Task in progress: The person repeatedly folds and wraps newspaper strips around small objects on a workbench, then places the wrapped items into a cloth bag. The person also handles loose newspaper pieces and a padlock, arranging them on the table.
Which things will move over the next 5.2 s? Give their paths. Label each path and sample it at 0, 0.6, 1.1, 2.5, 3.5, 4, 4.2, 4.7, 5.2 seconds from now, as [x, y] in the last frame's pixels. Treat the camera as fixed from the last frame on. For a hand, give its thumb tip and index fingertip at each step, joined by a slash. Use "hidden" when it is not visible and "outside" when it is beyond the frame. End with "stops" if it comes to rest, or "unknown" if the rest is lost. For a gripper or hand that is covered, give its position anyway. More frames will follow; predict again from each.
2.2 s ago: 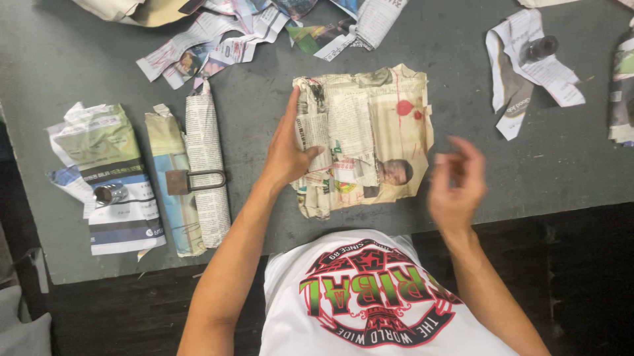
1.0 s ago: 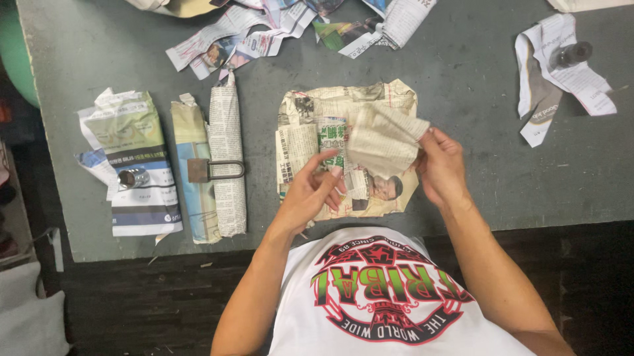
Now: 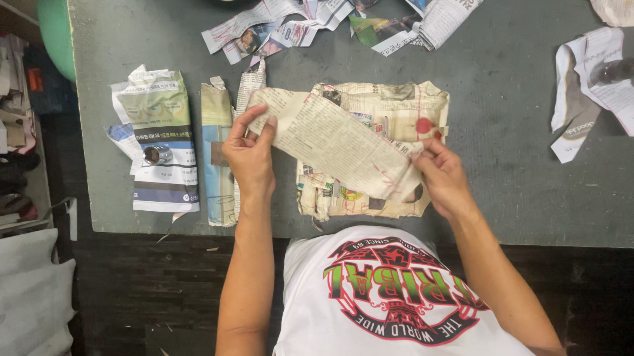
yellowed newspaper bundle: [372, 150] [372, 150] [372, 150] [372, 150] [372, 150] [372, 150] [372, 150] [372, 150] [357, 159]
leaf-shaped newspaper pattern piece: [335, 141] [318, 148] [314, 145] [329, 145] [330, 143] [329, 145] [334, 146] [372, 155] [372, 155]
left hand: [274, 122]/[263, 107] [240, 133]/[216, 113] [233, 135]/[205, 118] [221, 141]/[215, 138] [222, 143]/[216, 140] [222, 143]/[218, 139] [235, 141]/[232, 134] [312, 147]/[305, 128] [320, 170]/[291, 148]
right hand: [413, 157]/[408, 147] [406, 161]/[406, 143] [415, 156]/[416, 138] [432, 149]/[426, 137] [434, 145]/[427, 139] [422, 151]/[425, 140] [423, 150]/[424, 140] [440, 160]/[443, 144] [413, 160]/[430, 131]

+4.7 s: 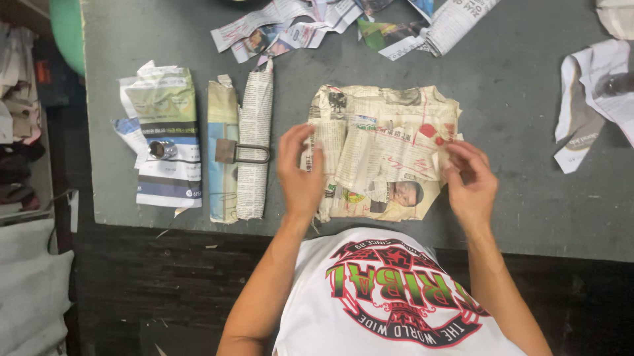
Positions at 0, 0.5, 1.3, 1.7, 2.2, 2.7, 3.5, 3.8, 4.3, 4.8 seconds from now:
yellowed newspaper bundle: [379, 153] [368, 158] [398, 134] [400, 136] [396, 143] [402, 164] [114, 24] outside outside outside
left hand: [319, 146]/[312, 128] [325, 170]/[296, 147] [394, 165]/[376, 126] [398, 173]/[364, 141] [395, 171]/[390, 134] [415, 192]/[388, 156] [145, 18]/[91, 13] [171, 8]/[104, 3] outside outside
right hand: [446, 164]/[449, 148] [418, 163]/[436, 135] [420, 156]/[427, 131] [428, 159]/[431, 135] [440, 156]/[437, 133] [413, 164]/[407, 138] [424, 159]/[431, 132] [409, 144]/[414, 121] [362, 91]/[357, 68] [332, 93]/[325, 76]

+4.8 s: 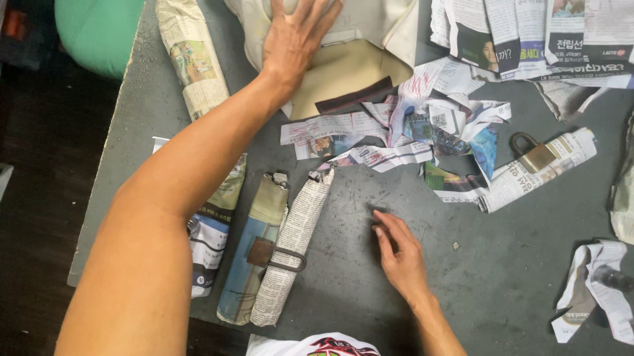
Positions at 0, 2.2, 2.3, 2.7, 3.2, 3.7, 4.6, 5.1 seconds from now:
cream cloth bag: [332, 44] [337, 13] [338, 5] [326, 17] [323, 16] [324, 15] [317, 16] [313, 16]
right hand: [379, 230]/[377, 211] [321, 2]/outside [320, 10]/outside [319, 5]/outside [305, 15]/outside [311, 30]/[311, 9] [294, 47]/[299, 5] [300, 45]/outside

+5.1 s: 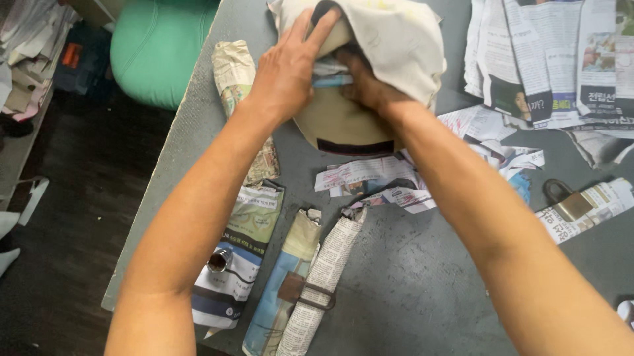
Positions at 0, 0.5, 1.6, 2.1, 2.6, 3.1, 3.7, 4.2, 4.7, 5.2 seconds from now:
cream cloth bag: [359, 69] [349, 80] [358, 172] stops
white and blue newspaper roll: hidden [386, 120] outside outside outside outside outside outside outside outside
thick crumpled newspaper bundle: hidden [402, 68] [435, 330] [364, 312] stops
left hand: [302, 76]/[336, 7] outside [370, 332]/[376, 314] [408, 329]/[423, 343] outside/[454, 328] [456, 343]/[454, 331] [479, 337]/[472, 327] outside outside [314, 293]/[299, 276]
right hand: [343, 93]/[336, 49] [420, 143]/[408, 90] [458, 353]/[468, 328] outside/[458, 346] outside outside outside outside outside/[493, 350] outside/[428, 346]

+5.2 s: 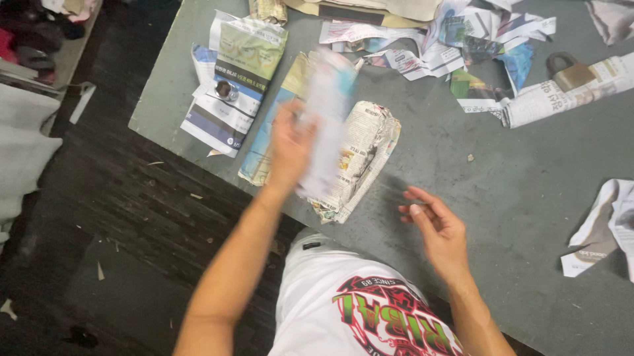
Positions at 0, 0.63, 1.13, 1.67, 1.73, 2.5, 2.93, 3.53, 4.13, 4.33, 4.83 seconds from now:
white and blue newspaper roll: [325, 124] outside outside outside stops
thick crumpled newspaper bundle: [359, 161] [359, 161] [364, 156] [376, 163] [380, 168] [427, 212] [431, 215] [432, 214] [439, 203] stops
long narrow newspaper strip: hidden hidden hidden hidden hidden hidden [469, 246] [476, 235] [463, 242] [472, 253] [468, 234]
left hand: [318, 122]/[307, 107] outside outside [375, 186]/[370, 135] [377, 187]/[372, 135] [386, 171]/[398, 163] [386, 190]/[397, 167] [389, 191]/[394, 150] [450, 242]/[473, 195] [454, 255]/[474, 227] [446, 238]/[447, 219]
right hand: [418, 210]/[415, 190] [425, 210]/[426, 199] [376, 170]/[407, 153] [391, 181]/[397, 184] [395, 183]/[400, 183] [454, 233]/[457, 218] [457, 239]/[464, 230] [470, 245]/[502, 235] [468, 244]/[463, 237] [498, 249]/[471, 236] [462, 237]/[465, 220]

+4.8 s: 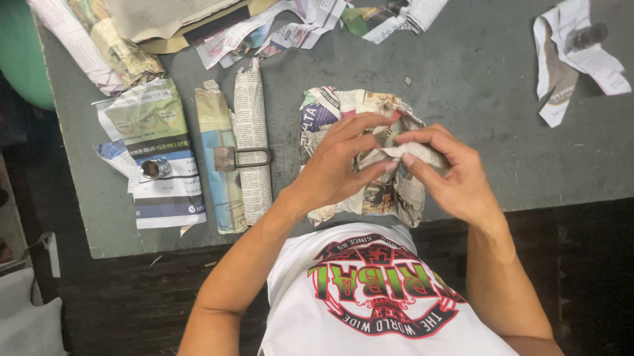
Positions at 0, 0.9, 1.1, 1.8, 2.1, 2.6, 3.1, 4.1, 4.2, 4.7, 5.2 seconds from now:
thick crumpled newspaper bundle: [363, 156] [363, 156] [363, 156] [363, 156] [363, 156] [363, 156] [363, 156] [389, 157] [399, 158] [381, 170] [385, 171]
long narrow newspaper strip: [411, 154] [366, 139] [356, 135] [353, 126] [326, 135] [305, 149] [388, 124] hidden hidden hidden hidden
left hand: [394, 171]/[384, 153] [303, 123]/[302, 119] [286, 119]/[283, 121] [251, 111]/[252, 104] [216, 114]/[217, 109] [189, 127]/[184, 120] [304, 138]/[292, 116] [329, 155]/[323, 135] [346, 155]/[348, 137] [360, 180]/[378, 157] [362, 201]/[369, 166]
right hand: [409, 159]/[402, 143] [436, 155]/[433, 129] [445, 143]/[443, 140] [448, 140]/[446, 132] [434, 156]/[432, 150] [421, 170]/[417, 155] [468, 149]/[467, 135] [360, 187]/[362, 161] [368, 176]/[379, 147] [371, 179]/[372, 154] [372, 213]/[379, 170]

